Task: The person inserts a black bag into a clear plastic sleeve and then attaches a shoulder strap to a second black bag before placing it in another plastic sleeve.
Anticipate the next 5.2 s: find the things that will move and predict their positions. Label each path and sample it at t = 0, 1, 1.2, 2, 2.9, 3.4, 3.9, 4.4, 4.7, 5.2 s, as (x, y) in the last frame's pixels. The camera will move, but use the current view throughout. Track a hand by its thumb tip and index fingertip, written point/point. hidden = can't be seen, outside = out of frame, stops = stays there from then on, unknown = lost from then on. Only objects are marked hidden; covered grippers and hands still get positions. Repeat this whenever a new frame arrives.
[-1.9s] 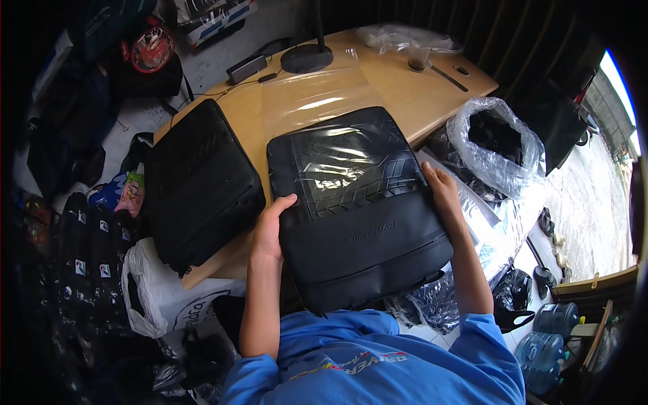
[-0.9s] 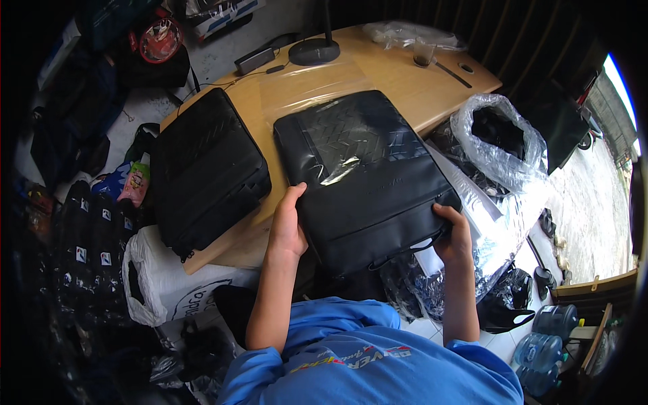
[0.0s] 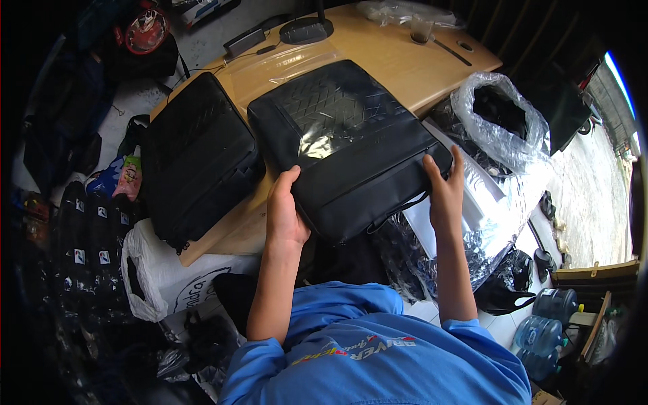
black laptop bag: (346, 147) (338, 64) (334, 57) (355, 149) (344, 119) (334, 109) (331, 77) (322, 65) (318, 70) (305, 77)
clear plastic sleeve: (314, 103) (276, 56) (273, 52) (326, 107) (324, 101) (321, 94) (310, 70) (299, 60) (299, 64) (298, 67)
left hand: (295, 164)/(311, 159) (319, 63)/(306, 56) (310, 53)/(310, 52) (300, 127)/(320, 126) (318, 135)/(334, 130) (297, 125)/(318, 119) (326, 85)/(319, 83) (310, 71)/(310, 71) (310, 75)/(301, 70) (302, 88)/(287, 77)
right hand: (425, 157)/(449, 145) (416, 91)/(387, 51) (415, 84)/(377, 45) (407, 194)/(372, 178) (398, 153)/(376, 130) (395, 138)/(363, 113) (390, 84)/(375, 65) (371, 64)/(367, 51) (364, 67)/(359, 53) (350, 78)/(332, 66)

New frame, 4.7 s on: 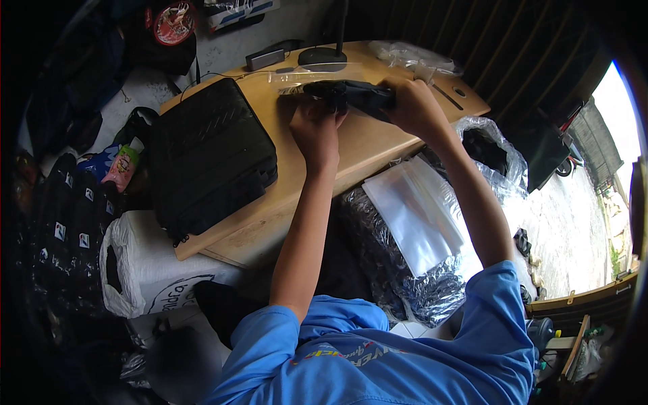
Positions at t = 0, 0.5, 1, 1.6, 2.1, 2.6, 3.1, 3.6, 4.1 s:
black laptop bag: (344, 95) (331, 99) (345, 123) (346, 125) (332, 123) (318, 120) (319, 117) (325, 122) (319, 120)
clear plastic sleeve: (329, 86) (326, 89) (338, 110) (342, 117) (330, 119) (319, 118) (319, 119) (328, 128) (325, 130)
left hand: (336, 98)/(330, 92) (326, 108)/(315, 96) (306, 134)/(322, 129) (332, 139)/(338, 140) (330, 152)/(335, 151) (335, 164)/(341, 157) (332, 171)/(340, 159) (338, 180)/(335, 173) (337, 182)/(334, 173)
right hand: (383, 99)/(380, 87) (369, 107)/(356, 94) (393, 148)/(376, 117) (380, 151)/(373, 130) (372, 146)/(371, 133) (364, 129)/(367, 123) (373, 135)/(373, 121) (356, 169)/(350, 155) (346, 165)/(329, 147)

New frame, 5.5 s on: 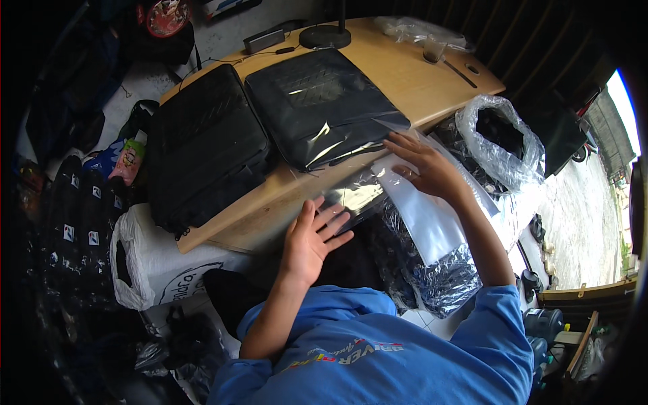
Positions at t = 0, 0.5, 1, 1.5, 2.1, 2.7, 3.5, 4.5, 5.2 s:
black laptop bag: (324, 107) (324, 107) (342, 114) (351, 132) (256, 17) (166, 404) (227, 404) (207, 394) (207, 394)
clear plastic sleeve: (339, 134) (342, 138) (353, 142) (359, 161) (294, 55) (168, 395) (223, 393) (200, 381) (200, 381)
left hand: (304, 200)/(322, 197) (297, 190)/(307, 187) (306, 169)/(312, 181) (330, 186)/(331, 177) (129, 245)/(125, 200) outside outside/(242, 404) (172, 289)/(168, 284) (169, 199)/(164, 192)
right hand: (397, 168)/(388, 140) (405, 110)/(414, 123) (423, 131)/(429, 140) (435, 161)/(431, 162) (507, 43)/(495, 26) (137, 307)/(145, 298) (217, 251)/(223, 249) (228, 259)/(212, 251) (269, 147)/(263, 142)

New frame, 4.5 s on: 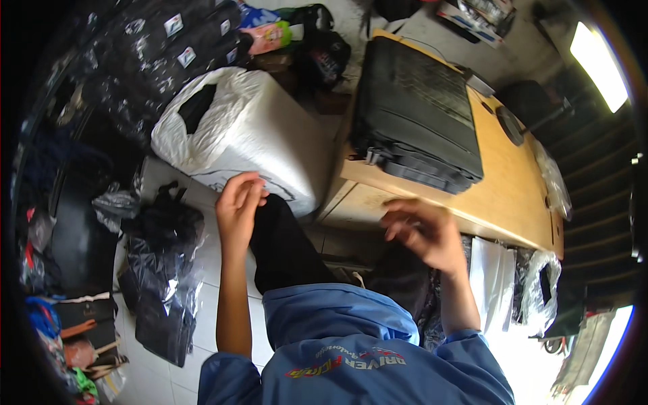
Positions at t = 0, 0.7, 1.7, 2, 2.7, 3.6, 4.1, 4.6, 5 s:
black laptop bag: (420, 106) (451, 118) (508, 198) stops
black shoulder strap: hidden hidden hidden hidden (565, 300) hidden hidden (559, 170) (512, 237)
black shoulder strap: hidden hidden hidden hidden (558, 302) hidden hidden (560, 138) (531, 237)
left hand: (256, 183)/(254, 174) (393, 123)/(397, 113) (463, 200)/(471, 193) (452, 202)/(462, 195) (435, 202)/(445, 194) (483, 211)/(494, 208) (611, 259)/(622, 214) (607, 191)/(583, 187) (576, 238)/(557, 262)
right hand: (396, 224)/(387, 204) (483, 180)/(489, 175) (544, 266)/(547, 266) (527, 277)/(531, 279) (576, 290)/(579, 285) unknown

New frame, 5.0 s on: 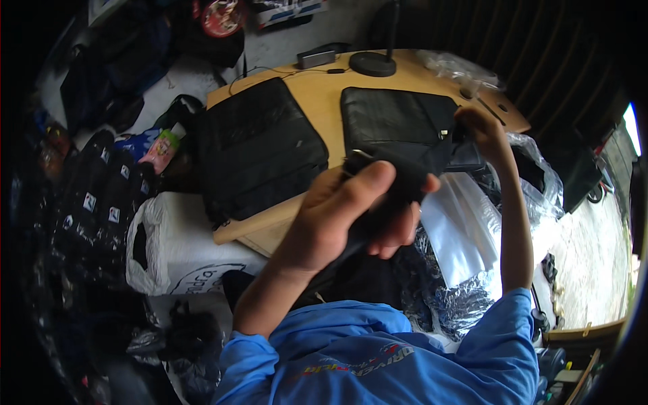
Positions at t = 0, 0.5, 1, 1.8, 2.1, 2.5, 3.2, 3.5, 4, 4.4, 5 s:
black shoulder strap: (390, 182) (380, 172) (349, 202) (336, 222) (331, 218) (335, 238) (322, 213) (272, 155) (206, 178) (208, 155) (208, 148)
black shoulder strap: (430, 157) (388, 212) (406, 157) (427, 36) (423, 62) (420, 77) stops
left hand: (381, 148)/(425, 182) (395, 160)/(405, 144) (345, 174)/(373, 162) (325, 219)/(341, 228) (325, 217)/(339, 225) (339, 240)/(345, 238) (339, 216)/(350, 212) (292, 158)/(305, 140) (198, 118)/(229, 114) (195, 136)/(198, 108) (232, 120)/(199, 96)
right hand: (463, 118)/(456, 113) (393, 222)/(399, 196) (423, 153)/(417, 153) outside (439, 34)/(441, 38) (435, 67)/(439, 71) (325, 192)/(319, 172) (264, 80)/(268, 85) (222, 136)/(164, 84) (203, 144)/(140, 99) (158, 102)/(109, 78)

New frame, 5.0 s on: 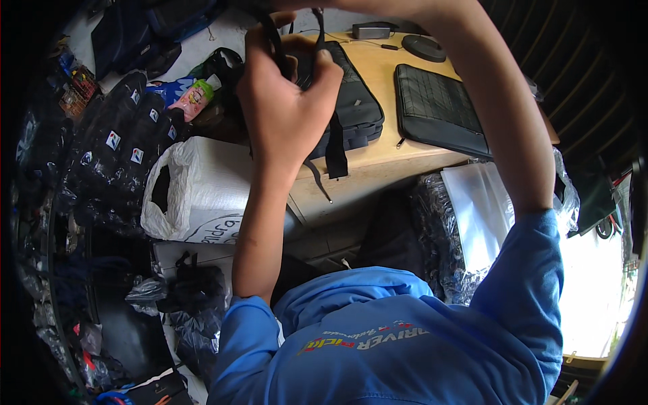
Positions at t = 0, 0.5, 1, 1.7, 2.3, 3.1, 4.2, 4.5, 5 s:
black laptop bag: (446, 109) (446, 109) (446, 109) (446, 109) (446, 109) (446, 109) (465, 116) (471, 110) (473, 110)
black shoulder strap: (309, 71) (297, 60) (337, 59) (275, 111) (365, 85) (419, 106) (485, 183) (444, 142) hidden
left hand: (326, 56)/(298, 27) (308, 69)/(302, 41) (296, 112)/(300, 75) (282, 63)/(317, 9) (366, 99)/(343, 29) (423, 100)/(418, 99) (450, 129)/(454, 128) (458, 118)/(463, 115) (464, 114)/(468, 110)
right hand: (299, 4)/outside outside outside (311, 89)/(309, 15) (371, 64)/(344, 22) (457, 93)/(417, 52) (489, 188)/(481, 185) (460, 107)/(455, 102) (467, 109)/(462, 106)

